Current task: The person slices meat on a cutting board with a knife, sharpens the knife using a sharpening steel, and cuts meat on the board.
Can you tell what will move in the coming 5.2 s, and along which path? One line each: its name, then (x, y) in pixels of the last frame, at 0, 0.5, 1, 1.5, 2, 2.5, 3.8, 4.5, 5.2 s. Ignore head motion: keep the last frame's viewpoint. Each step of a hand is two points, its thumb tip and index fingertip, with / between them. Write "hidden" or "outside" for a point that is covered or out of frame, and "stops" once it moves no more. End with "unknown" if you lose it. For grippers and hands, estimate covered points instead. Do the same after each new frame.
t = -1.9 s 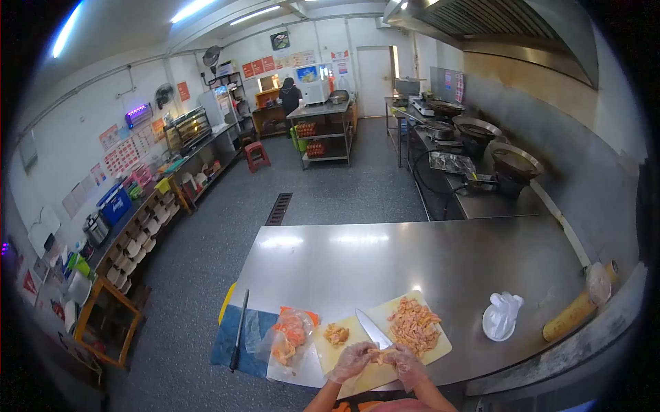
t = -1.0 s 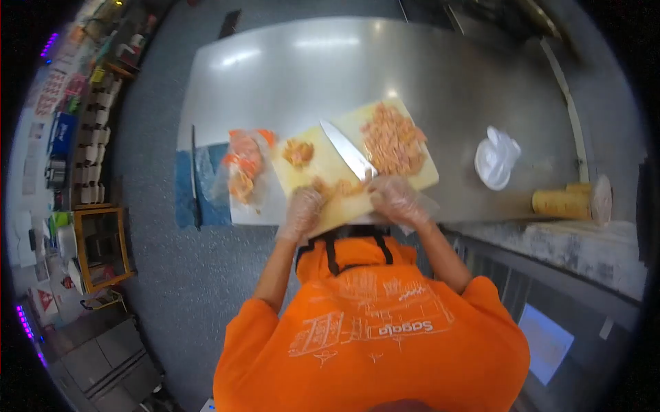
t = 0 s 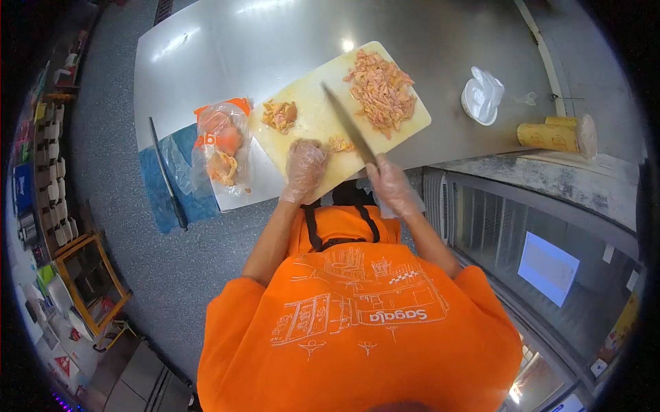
kitchen knife: (356, 134) (375, 124) (354, 143) (360, 132) (350, 144) (326, 83) (345, 115) (367, 127) (367, 135)
raw chicken piece: (332, 145) (334, 147) (324, 148) (330, 147) (331, 147) (322, 147) (332, 148) (335, 152) (346, 151)
left hand: (327, 155)/(323, 150) (328, 157)/(327, 153) (320, 160)/(317, 154) (320, 165)/(322, 159) (322, 167)/(324, 160) (322, 170)/(325, 160) (324, 169)/(325, 162) (323, 158)/(320, 155) (339, 174)/(342, 165)
right hand: (376, 167)/(379, 158) (383, 154)/(386, 157) (377, 172)/(382, 170) (370, 164)/(375, 163) (367, 179)/(372, 180) (328, 98)/(331, 95) (358, 145)/(363, 148) (379, 159)/(384, 160) (378, 160)/(379, 162)

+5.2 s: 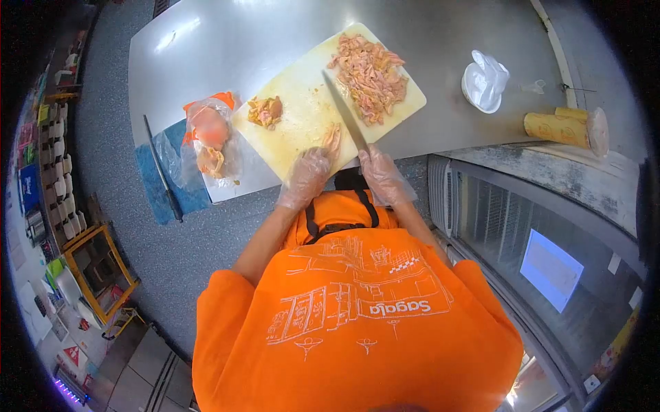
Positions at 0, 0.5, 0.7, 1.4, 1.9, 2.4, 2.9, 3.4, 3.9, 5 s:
kitchen knife: (352, 125) (349, 121) (341, 140) (339, 131) (350, 114) (363, 111) (352, 108) (351, 138) (325, 85) (344, 114)
raw chicken piece: (331, 141) (330, 141) (327, 142) (330, 143) (340, 134) (324, 114) (331, 132) (330, 135) (323, 134) (321, 128)
left hand: (324, 165)/(327, 156) (324, 160)/(330, 149) (325, 159)/(331, 149) (329, 139)/(322, 147) (340, 144)/(333, 146) (327, 122)/(325, 119) (329, 159)/(336, 144) (328, 151)/(330, 146) (323, 134)/(311, 123) (325, 142)/(321, 141)
right hand: (363, 151)/(367, 153) (363, 150)/(368, 149) (362, 169)/(365, 164) (363, 158)/(362, 153) (370, 142)/(369, 139) (374, 137)/(376, 134) (369, 140)/(369, 137) (369, 171)/(370, 165) (336, 107)/(337, 100) (357, 143)/(358, 140)

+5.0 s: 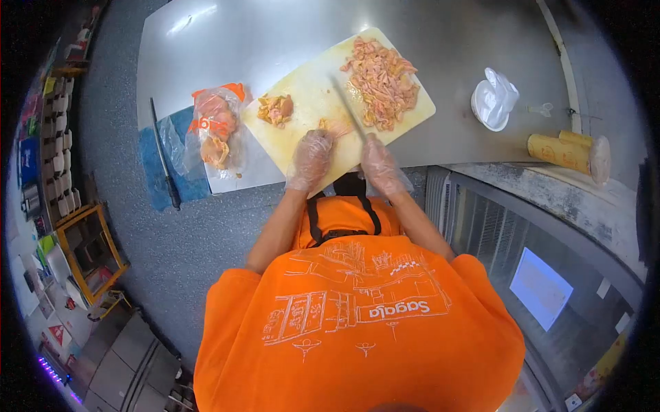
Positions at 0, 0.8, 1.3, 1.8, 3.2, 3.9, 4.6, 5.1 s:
kitchen knife: (354, 118) (315, 74) (408, 93) (429, 97) (392, 106) (320, 107) (344, 99) (333, 126)
raw chicken piece: (330, 130) (316, 141) hidden hidden hidden hidden hidden hidden
raw chicken piece with yellow skin: (214, 151) (214, 151) (214, 151) (214, 151) (213, 147) (203, 156) (182, 148) (166, 132)
pile of sliced chicken: (382, 81) (382, 81) (376, 80) (387, 95) stops
clear and orange plastic bag of chicken: (217, 127) (217, 127) (217, 127) (217, 127) (217, 127) (211, 127) (208, 121) (203, 123)
left hand: (333, 144)/(329, 143) (321, 160)/(318, 157) (358, 122)/(355, 107) (371, 137)/(352, 120) (220, 168)/(212, 160) (203, 170)/(205, 163) (163, 158)/(173, 156) (138, 136)/(155, 135)
right hand: (364, 148)/(366, 146) (321, 89)/(325, 86) (411, 120)/(413, 120) (430, 112)/(432, 112) (398, 133)/(397, 114) (324, 135)/(329, 131) (362, 133)/(357, 118) (338, 150)/(342, 154)

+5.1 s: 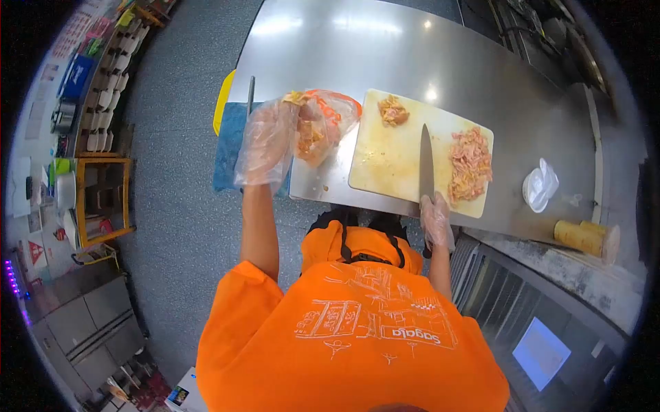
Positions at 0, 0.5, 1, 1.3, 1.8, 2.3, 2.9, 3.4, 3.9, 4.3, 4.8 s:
kitchen knife: (427, 175) (423, 169) (445, 178) (435, 175) (430, 185) (441, 136) (449, 181) (437, 183) (449, 180) (445, 183) (434, 191)
raw chicken piece with yellow skin: (297, 115) (296, 113) (373, 156) (375, 159) (381, 163) (389, 166) (404, 160) (421, 176) (429, 181) (424, 181) (421, 180)
left hand: (290, 102)/(302, 111) (287, 88)/(300, 99) (406, 168)/(403, 165) (410, 173)/(407, 172) (407, 181)/(408, 180) (406, 167)/(409, 157) (415, 149)/(412, 156) (416, 182)/(414, 177) (420, 187)/(422, 181) (415, 190)/(420, 185) (414, 188)/(416, 183)
right hand: (426, 197)/(426, 201) (423, 194)/(422, 197) (438, 203)/(439, 201) (434, 206)/(433, 204) (427, 220)/(430, 213) (438, 154)/(442, 149) (445, 205)/(447, 206) (441, 211)/(441, 212) (447, 210)/(446, 210) (443, 213)/(442, 212) (428, 219)/(430, 216)

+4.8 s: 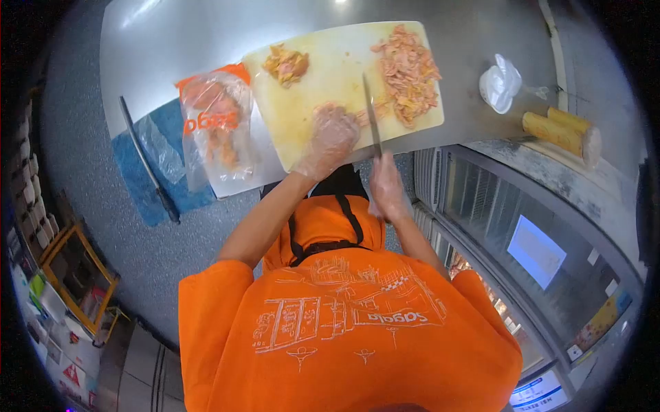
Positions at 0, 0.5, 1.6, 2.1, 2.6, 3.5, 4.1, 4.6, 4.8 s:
kitchen knife: (373, 126) (362, 93) (371, 111) (371, 142) (359, 76) (392, 107) (369, 114) (337, 122) (367, 116)
raw chicken piece with yellow skin: (354, 118) (340, 118) (356, 128) (350, 129) (340, 128) (314, 99) (319, 112) (323, 115) (342, 129)
left hand: (347, 133)/(349, 126) (333, 128)/(330, 126) (348, 146)/(359, 132) (344, 145)/(356, 131) (333, 144)/(343, 129) (318, 110)/(304, 100) (322, 124)/(318, 110) (322, 148)/(329, 134) (328, 150)/(339, 137)
right hand: (377, 162)/(378, 156) (372, 126)/(375, 123) (380, 141)/(382, 141) (382, 177)/(383, 175) (362, 100)/(367, 96) (397, 133)/(400, 130) (385, 141)/(386, 138) (367, 153)/(364, 145) (381, 148)/(380, 144)

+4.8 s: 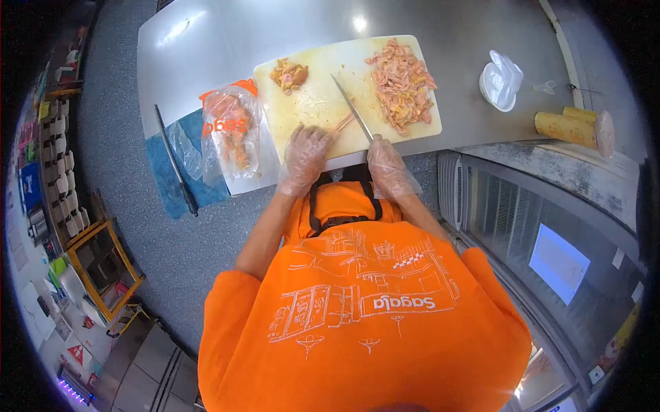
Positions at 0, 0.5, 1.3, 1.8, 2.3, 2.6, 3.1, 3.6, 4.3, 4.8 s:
kitchen knife: (359, 118) (363, 120) (382, 108) (381, 109) (348, 122) (381, 114) (371, 119) (371, 112) (354, 111) (364, 122)
raw chicken piece with yellow skin: (334, 130) (339, 128) (331, 136) (333, 137) (334, 132) (330, 125) (347, 119) (354, 115) (347, 122) (347, 118)
left hand: (323, 149)/(331, 138) (327, 148)/(333, 137) (333, 140)/(323, 137) (327, 142)/(319, 136) (330, 138)/(324, 130) (321, 122)/(320, 121) (345, 135)/(348, 118) (356, 116)/(342, 117) (342, 129)/(341, 122) (341, 128)/(340, 122)
right hand: (374, 148)/(374, 145) (373, 152)/(376, 147) (381, 140)/(386, 140) (385, 138)/(389, 138) (362, 148)/(367, 149) (383, 143)/(389, 141) (376, 149)/(381, 150) (381, 142)/(385, 145) (374, 140)/(373, 139) (373, 156)/(377, 150)

